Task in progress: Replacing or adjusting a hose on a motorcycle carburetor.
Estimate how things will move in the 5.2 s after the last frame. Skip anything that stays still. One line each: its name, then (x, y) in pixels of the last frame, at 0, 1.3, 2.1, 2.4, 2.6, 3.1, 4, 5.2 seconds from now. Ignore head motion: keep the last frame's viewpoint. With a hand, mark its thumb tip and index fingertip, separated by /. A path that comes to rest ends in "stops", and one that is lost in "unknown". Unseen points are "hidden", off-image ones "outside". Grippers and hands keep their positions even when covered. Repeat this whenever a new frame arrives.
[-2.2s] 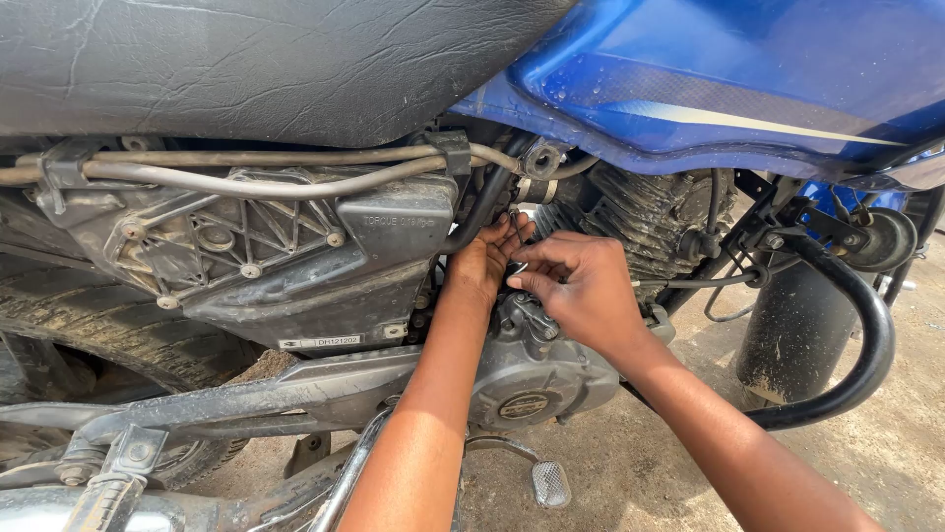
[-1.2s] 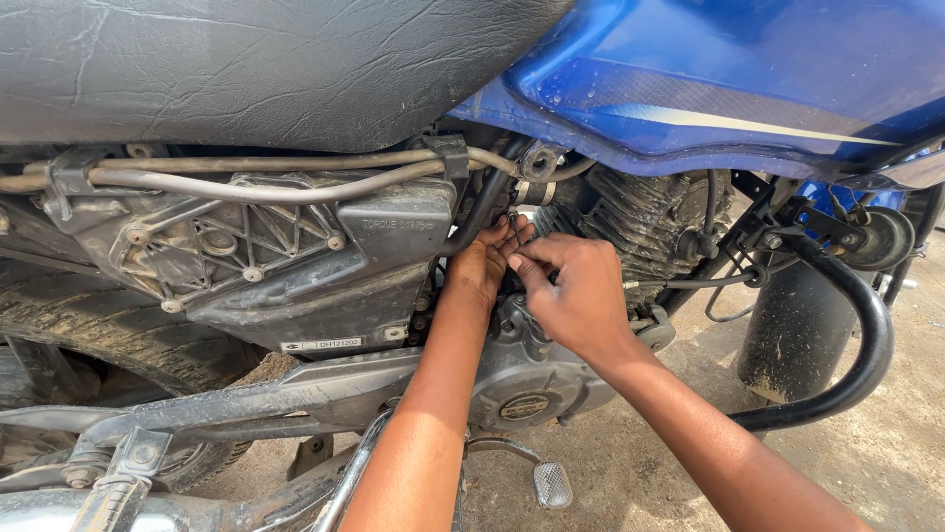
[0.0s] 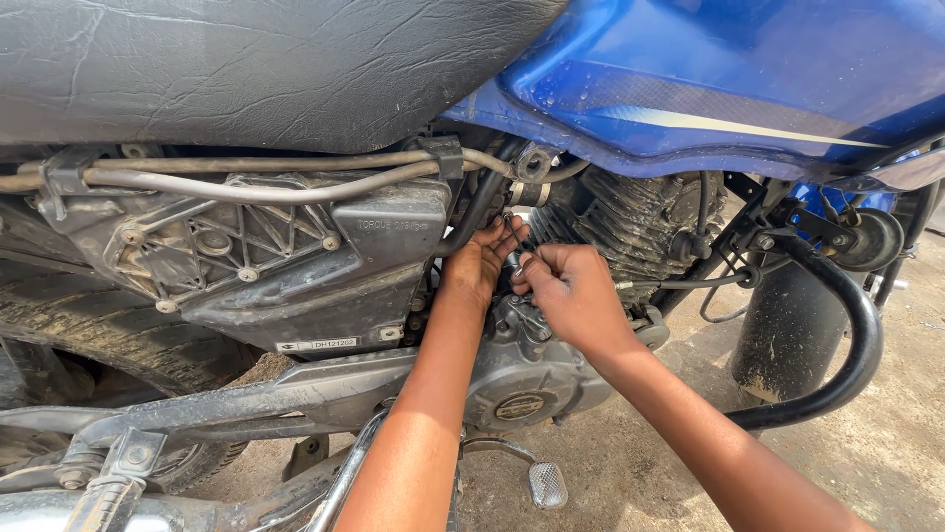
right hand: (523, 257)/(519, 285) (533, 247)/(530, 248) (520, 271)/(532, 262) (528, 266)/(531, 261) (529, 263)/(529, 240) (507, 282)/(511, 260) (528, 274)/(524, 267) (525, 268)/(515, 259)

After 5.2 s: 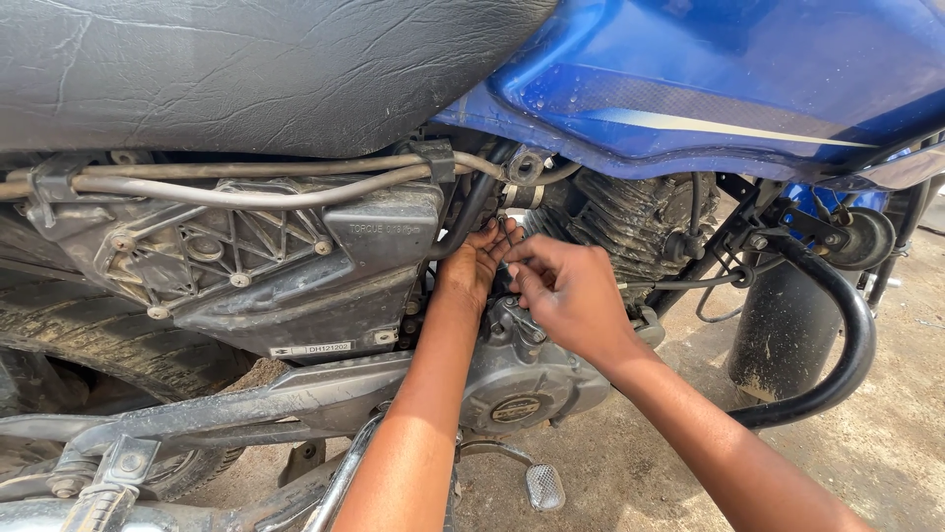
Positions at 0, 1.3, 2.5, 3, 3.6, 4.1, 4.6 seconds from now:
right hand: (518, 271)/(508, 262) (499, 282)/(515, 275) (510, 283)/(515, 273) (515, 282)/(515, 273) (501, 288)/(500, 268) (513, 256)/(513, 251) (499, 272)/(504, 266)

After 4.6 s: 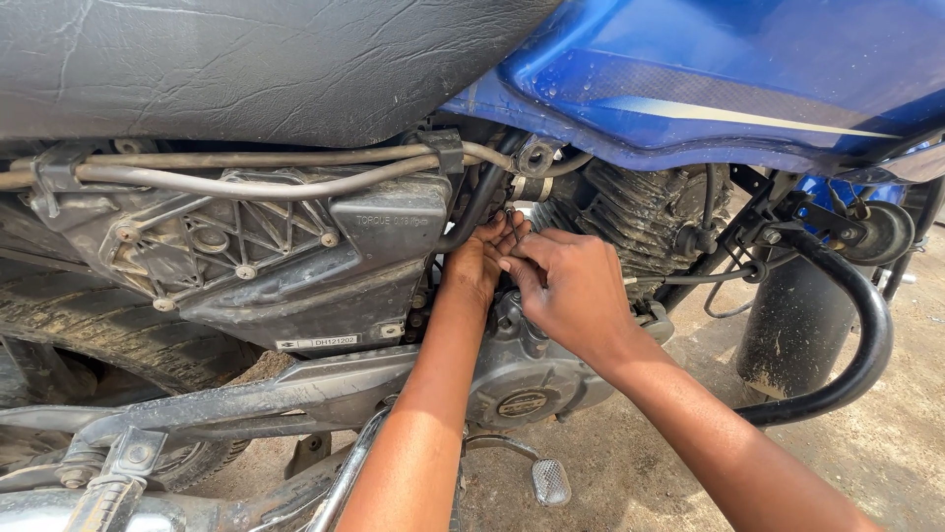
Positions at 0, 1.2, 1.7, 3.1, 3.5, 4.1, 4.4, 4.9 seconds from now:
thin metal hex key: (512, 239) (518, 242) (518, 252) hidden hidden hidden hidden (533, 242)
right hand: (508, 264)/(513, 258) (513, 263)/(530, 249) (519, 273)/(543, 265) (521, 271)/(540, 268) (510, 269)/(531, 267) (516, 277)/(539, 270) (525, 274)/(540, 268) (522, 266)/(543, 262)

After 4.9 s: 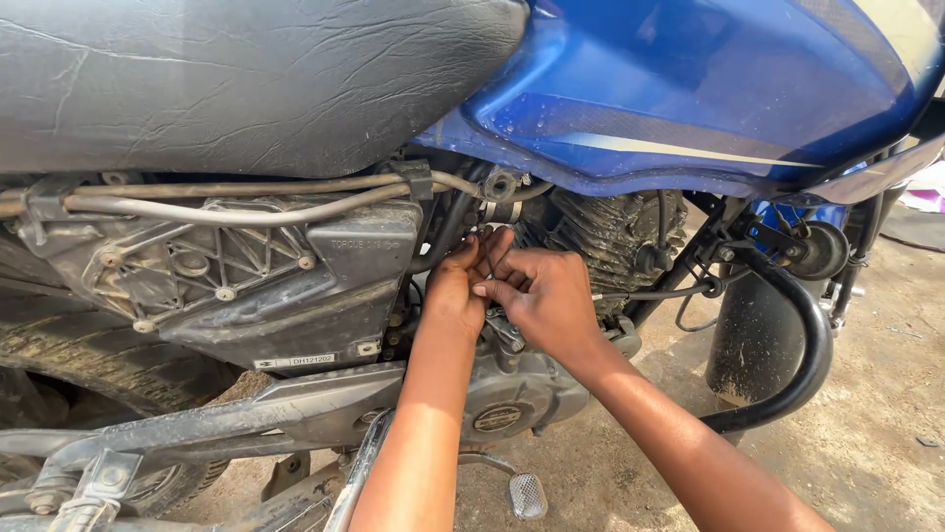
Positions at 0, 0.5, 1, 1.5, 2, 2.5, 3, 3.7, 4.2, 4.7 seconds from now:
right hand: (479, 288)/(499, 284) (483, 286)/(497, 283) (478, 294)/(485, 277) (497, 266)/(497, 264) (494, 280)/(514, 280) (488, 281)/(493, 295) (490, 303)/(477, 279) (497, 275)/(488, 259) (488, 286)/(493, 281) (479, 298)/(474, 272)

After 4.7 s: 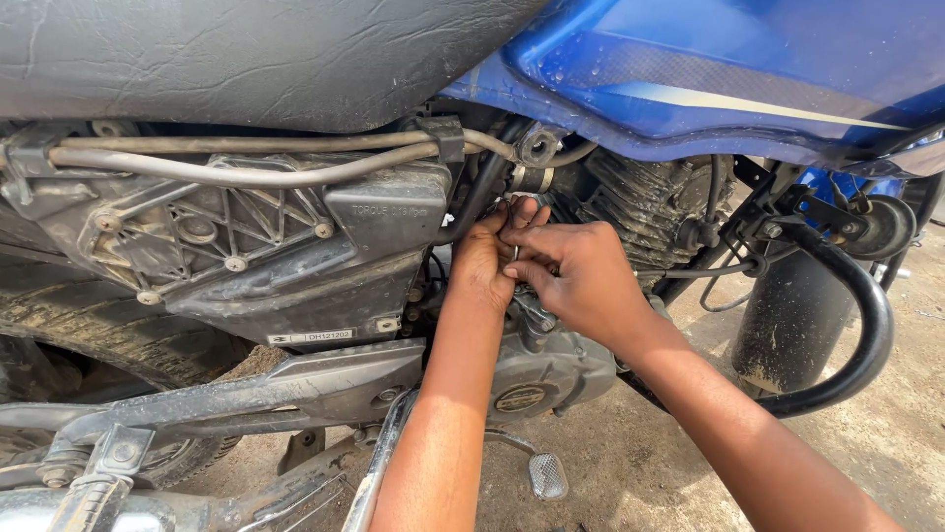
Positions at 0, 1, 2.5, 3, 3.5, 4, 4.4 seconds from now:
right hand: (512, 270)/(508, 242) (505, 253)/(518, 233) (522, 252)/(528, 251) (524, 245)/(522, 238) (507, 264)/(512, 240) (504, 254)/(520, 252) (504, 244)/(520, 249)

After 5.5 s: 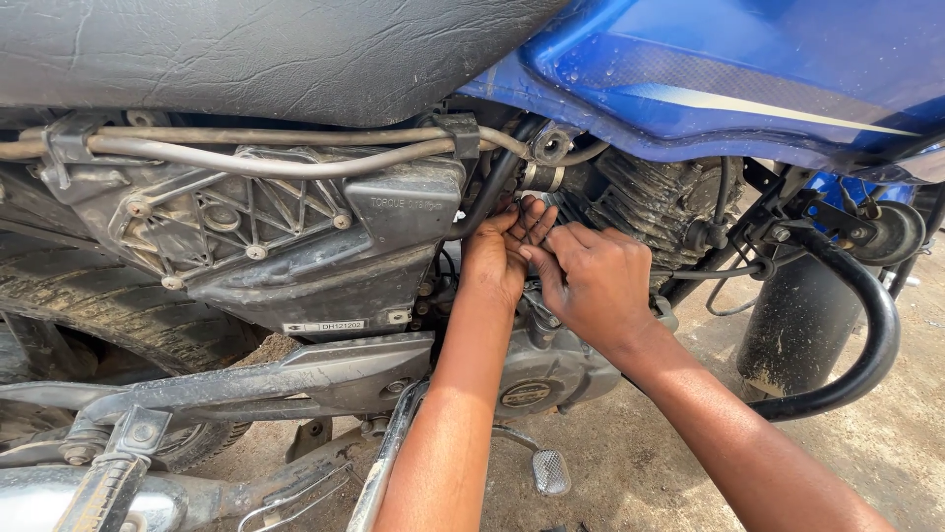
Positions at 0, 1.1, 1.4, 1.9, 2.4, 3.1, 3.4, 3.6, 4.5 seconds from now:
right hand: (527, 249)/(554, 256) (532, 270)/(536, 254) (520, 264)/(538, 256) (531, 231)/(539, 221) (554, 250)/(549, 235) (539, 241)/(551, 235) (528, 244)/(532, 237) (527, 268)/(518, 247) (529, 248)/(545, 243)

